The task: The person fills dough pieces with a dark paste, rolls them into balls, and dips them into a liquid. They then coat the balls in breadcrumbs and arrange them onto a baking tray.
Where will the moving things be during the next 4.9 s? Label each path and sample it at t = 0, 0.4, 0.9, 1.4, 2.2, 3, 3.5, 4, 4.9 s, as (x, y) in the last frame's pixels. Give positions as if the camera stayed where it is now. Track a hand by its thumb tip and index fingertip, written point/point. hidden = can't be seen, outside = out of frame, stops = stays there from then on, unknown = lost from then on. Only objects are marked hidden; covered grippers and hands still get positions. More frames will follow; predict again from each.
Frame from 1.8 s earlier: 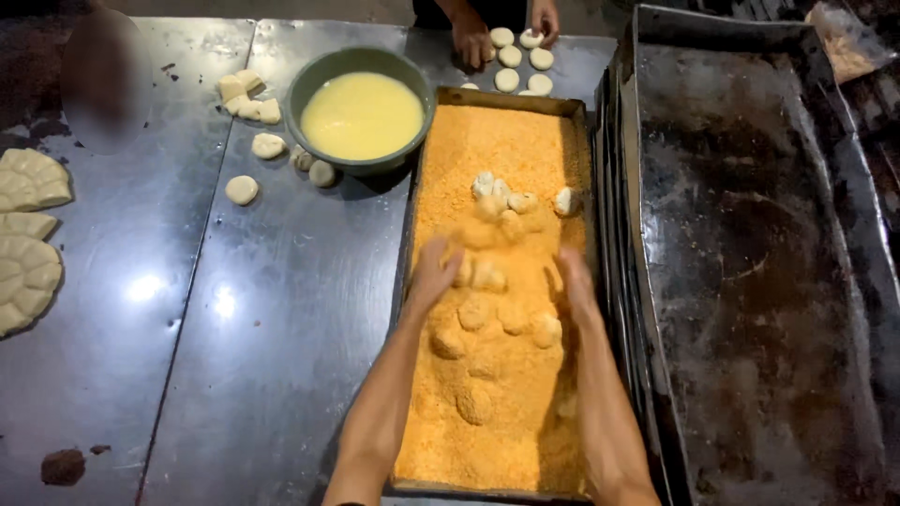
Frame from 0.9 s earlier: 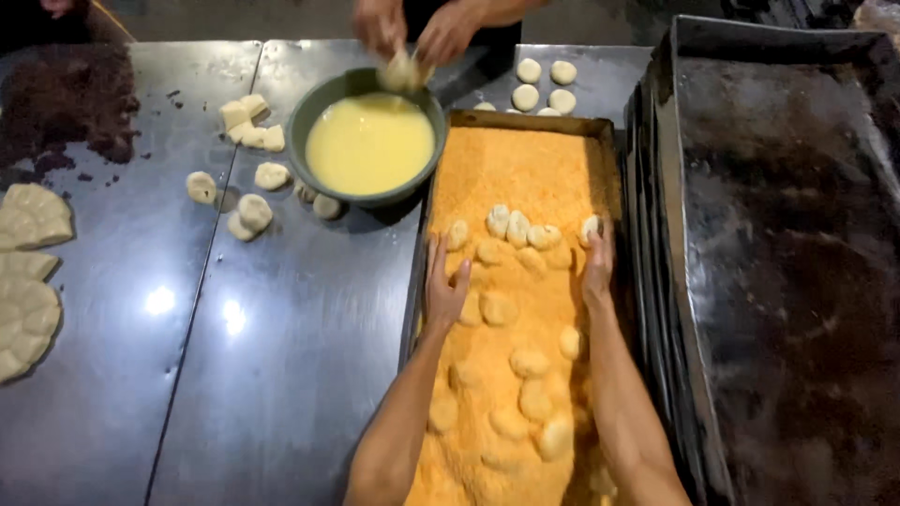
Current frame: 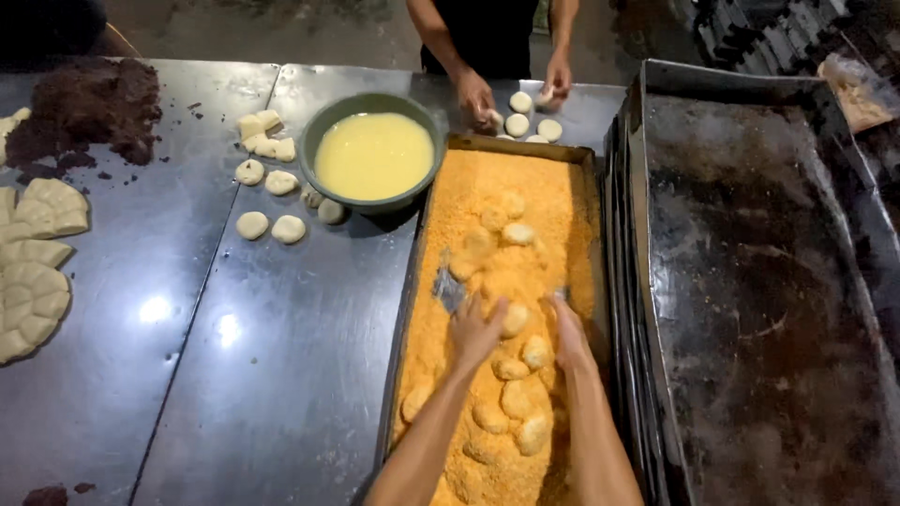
left hand: (505, 302)/(476, 285) (503, 243)/(490, 229) (495, 182)/(491, 175) (478, 183)/(466, 169) (474, 222)/(484, 227) (479, 280)/(478, 276) (484, 331)/(473, 330) (505, 348)/(490, 329) (468, 411)/(432, 395)
right hand: (552, 293)/(540, 291) (573, 235)/(572, 234) (551, 190)/(553, 188) (577, 178)/(577, 170) (539, 219)/(521, 221) (554, 274)/(533, 269) (574, 325)/(543, 316) (576, 345)/(544, 329) (571, 423)/(573, 390)

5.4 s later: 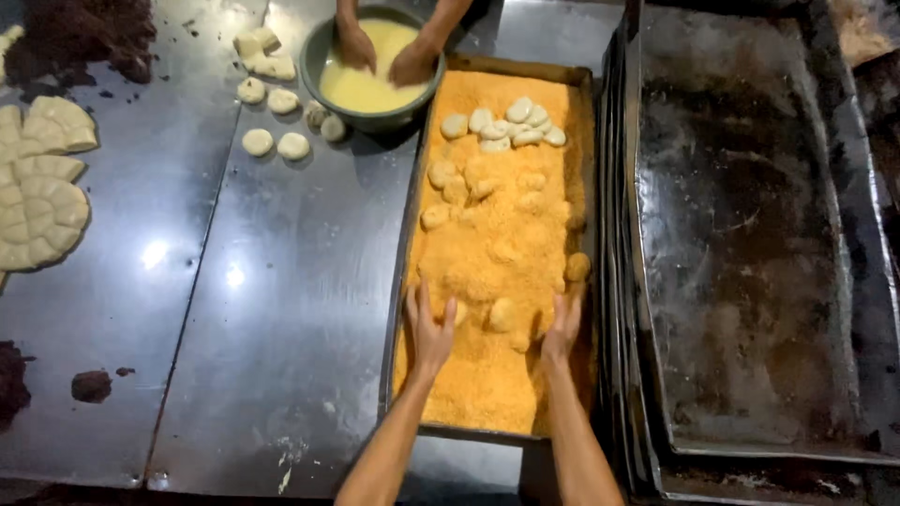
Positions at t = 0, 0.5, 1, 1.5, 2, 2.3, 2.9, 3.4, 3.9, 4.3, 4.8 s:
breaded dough patty: hidden hidden hidden hidden hidden hidden hidden (432, 346) (488, 355) (649, 339) (657, 345)
breaded dough patty: hidden hidden hidden hidden hidden hidden hidden (484, 332) (536, 376) (771, 381) (751, 367)
left hand: (452, 305)/(424, 282) (460, 205)/(446, 186) (457, 234)/(449, 229) (464, 249)/(452, 245) (463, 261)/(456, 252) (462, 314)/(447, 309) (451, 303)/(442, 294) (420, 372)/(413, 349) (461, 402)/(471, 364) (670, 392)/(673, 345) (703, 381)/(710, 368)
right hand: (562, 293)/(574, 285) (578, 213)/(569, 202) (573, 218)/(568, 211) (571, 246)/(565, 233) (563, 265)/(547, 285) (537, 308)/(528, 295) (504, 320)/(507, 313) (486, 343)/(494, 329) (555, 414)/(548, 386) (799, 402)/(810, 371) (783, 410)/(783, 368)

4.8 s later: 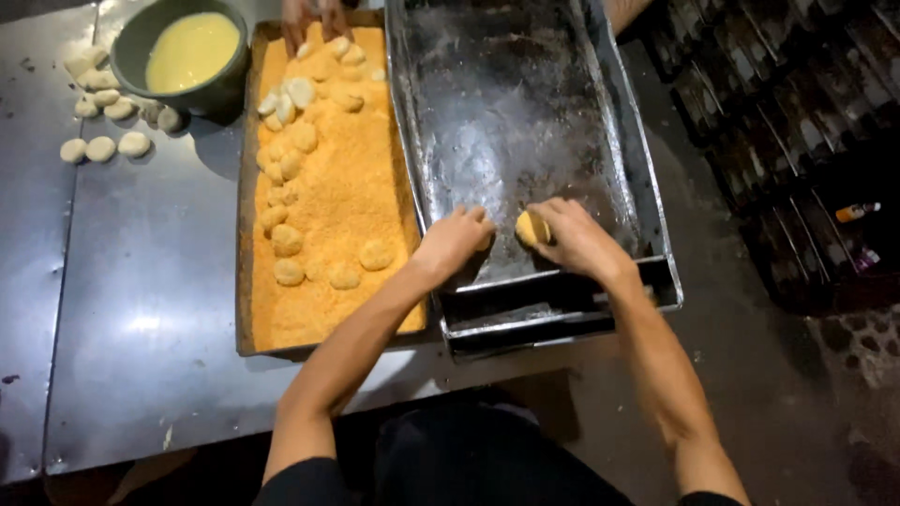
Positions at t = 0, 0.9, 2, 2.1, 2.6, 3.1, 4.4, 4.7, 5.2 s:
breaded dough patty: (481, 236) (472, 240) (461, 223) stops
breaded dough patty: (532, 228) (527, 240) (516, 216) stops
breaded dough patty: (374, 254) (374, 254) (473, 206) (557, 200) (595, 207) (579, 202) (562, 185) stops
breaded dough patty: (345, 275) (345, 275) (370, 207) (409, 193) (485, 161) (454, 165) (446, 149) stops
breaded dough patty: (288, 271) (288, 271) (288, 271) (288, 271) (288, 271) (288, 271) (304, 206) (442, 126) (503, 123)
breaded dough patty: hidden hidden hidden hidden hidden hidden (357, 177) (560, 130) (562, 115)
left hand: (484, 243)/(491, 232) (502, 273)/(487, 234) (351, 215)/(356, 200) (391, 198)/(396, 179) (493, 163)/(490, 146) (485, 183)/(463, 145) (284, 216)/(299, 195) (432, 133)/(433, 108) (444, 157)/(456, 130)
right hand: (539, 249)/(529, 212) (523, 263)/(527, 249) (481, 202)/(484, 188) (556, 200)/(563, 182) (598, 230)/(583, 190) (576, 225)/(581, 199) (353, 190)/(363, 168) (552, 132)/(565, 111) (513, 143)/(501, 106)

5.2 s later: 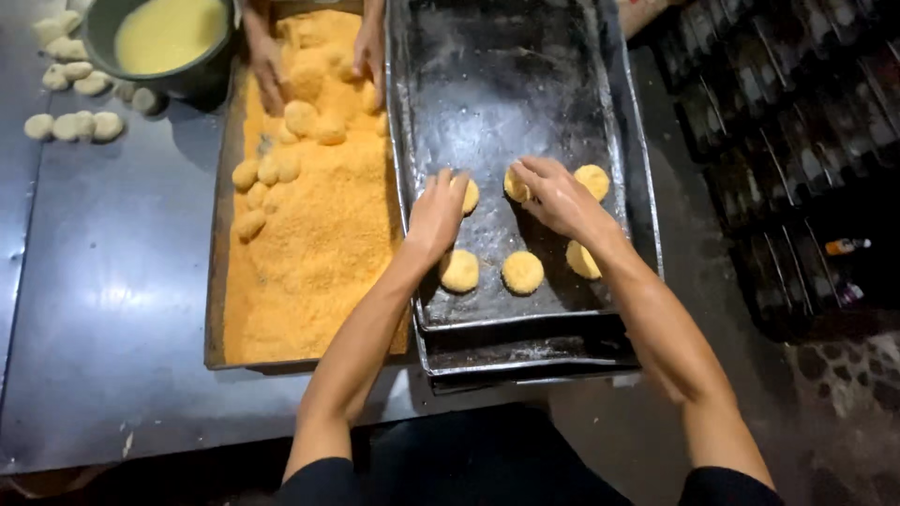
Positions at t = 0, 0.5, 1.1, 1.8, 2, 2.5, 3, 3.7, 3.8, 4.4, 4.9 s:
breaded dough patty: (458, 270) (458, 270) (458, 270) (458, 270) (458, 270) (479, 248) (463, 260) stops
breaded dough patty: (584, 259) (584, 259) (584, 259) (584, 259) (584, 259) (610, 238) (593, 231) stops
breaded dough patty: (463, 194) (453, 182) (440, 185) (449, 192) (445, 187) (463, 169) stops
breaded dough patty: hidden hidden hidden hidden hidden hidden (217, 296) (294, 198) (337, 164) (452, 85) (459, 91)
breaded dough patty: hidden hidden hidden hidden hidden hidden hidden (429, 141) (491, 103) (502, 93) (517, 95)
left hand: (450, 207)/(465, 179) (464, 210)/(459, 168) (447, 198)/(432, 167) (467, 230)/(461, 188) (470, 227)/(459, 185) (531, 281)/(494, 239) (250, 304)/(240, 295) (315, 215)/(313, 193) (348, 182)/(349, 159) (448, 102)/(452, 83) (476, 127)/(471, 96)
right hand: (527, 206)/(518, 166) (520, 192)/(516, 146) (510, 207)/(500, 167) (551, 208)/(563, 172) (557, 212)/(575, 172) (594, 277)/(585, 246) (275, 300)/(274, 291) (451, 134)/(445, 130) (502, 96)/(504, 87) (511, 113)/(500, 75) (507, 122)/(511, 87)

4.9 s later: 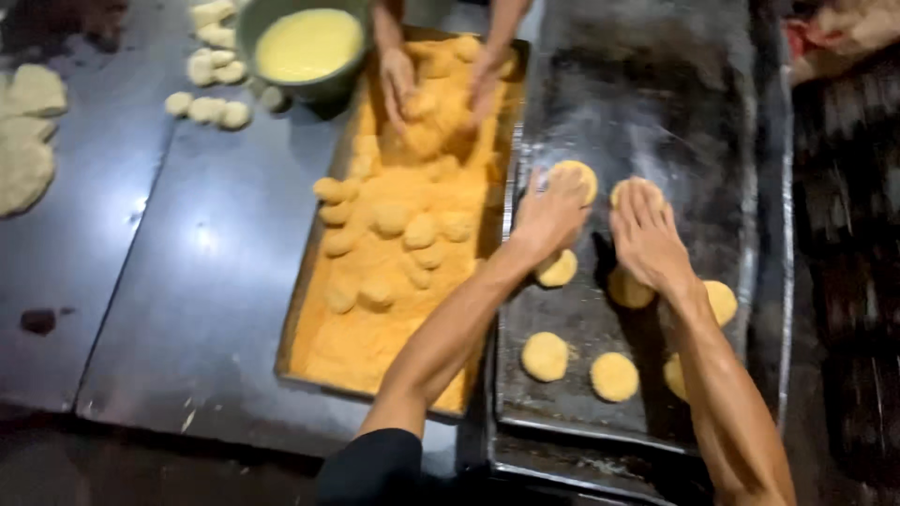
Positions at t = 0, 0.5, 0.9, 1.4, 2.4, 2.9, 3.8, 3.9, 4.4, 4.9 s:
breaded dough patty: (634, 197) (641, 160) stops
breaded dough patty: hidden (413, 251) (451, 204) (694, 182) (716, 160) stops
breaded dough patty: hidden (386, 229) (343, 248) (445, 231) (541, 165) (559, 91) (588, 77) stops
breaded dough patty: hidden hidden hidden hidden hidden hidden (486, 195) (502, 164) (626, 90) (640, 91)
breaded dough patty: hidden hidden hidden (364, 305) (364, 305) (364, 305) (389, 302) (380, 307) (411, 275) (544, 173)
left hand: (576, 211)/(578, 178) (396, 238)/(377, 228) (356, 254)/(337, 238) (445, 238)/(429, 224) (459, 205)/(463, 190) (315, 318)/(321, 310) (403, 307)/(382, 295) (389, 314)/(376, 303) (402, 271)/(397, 263) (534, 163)/(536, 154)
right hand: (616, 219)/(628, 183) (410, 251)/(422, 242) (463, 196)/(465, 197) (683, 196)/(698, 167) (554, 163)/(534, 162) (564, 82)/(572, 74) (489, 188)/(498, 178) (514, 161)/(518, 155) (630, 107)/(631, 101) (583, 163)/(564, 147)

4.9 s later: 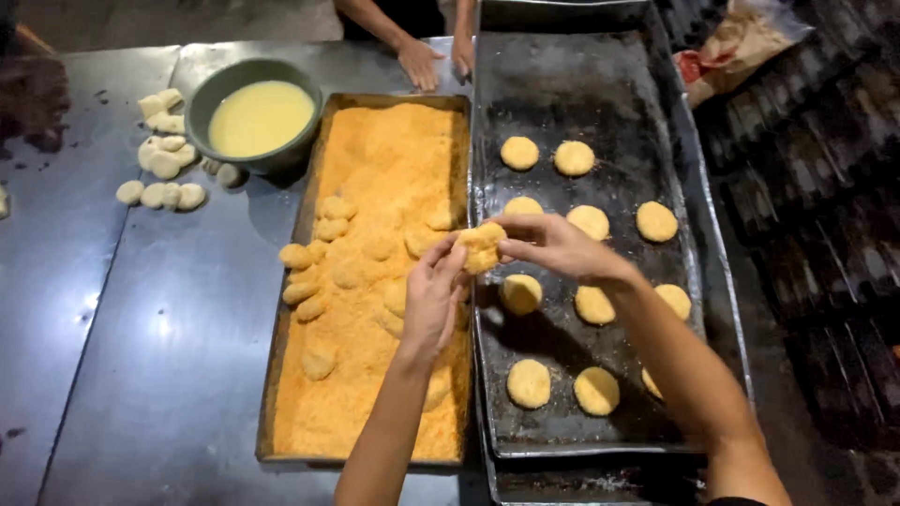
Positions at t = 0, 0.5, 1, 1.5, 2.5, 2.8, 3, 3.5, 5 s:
breaded dough patty: (481, 246) (613, 164) (606, 145) (634, 160) (654, 155) stops
breaded dough patty: hidden hidden hidden hidden (500, 127) (519, 99) (518, 70) (518, 91) (518, 91)
breaded dough patty: (318, 361) (318, 361) (318, 361) (318, 361) (323, 352) (333, 308) (348, 254) (458, 140) (520, 84)
breaded dough patty: (336, 208) (336, 208) (336, 208) (336, 208) (336, 208) (336, 208) (336, 208) (336, 208) (343, 169)
left hand: (457, 251)/(462, 237) (380, 330)/(374, 318) (330, 362)/(328, 357) (357, 372)/(343, 361) (328, 357)/(308, 359) (334, 315)/(317, 311) (345, 265)/(330, 258) (423, 153)/(435, 149) (309, 287)/(284, 283)
right hand: (505, 247)/(488, 229) (616, 185)/(613, 168) (608, 167)/(612, 118) (627, 157)/(629, 127) (502, 110)/(494, 101) (518, 75)/(523, 65) (513, 74)/(521, 53) (469, 160)/(455, 130) (326, 157)/(315, 149)

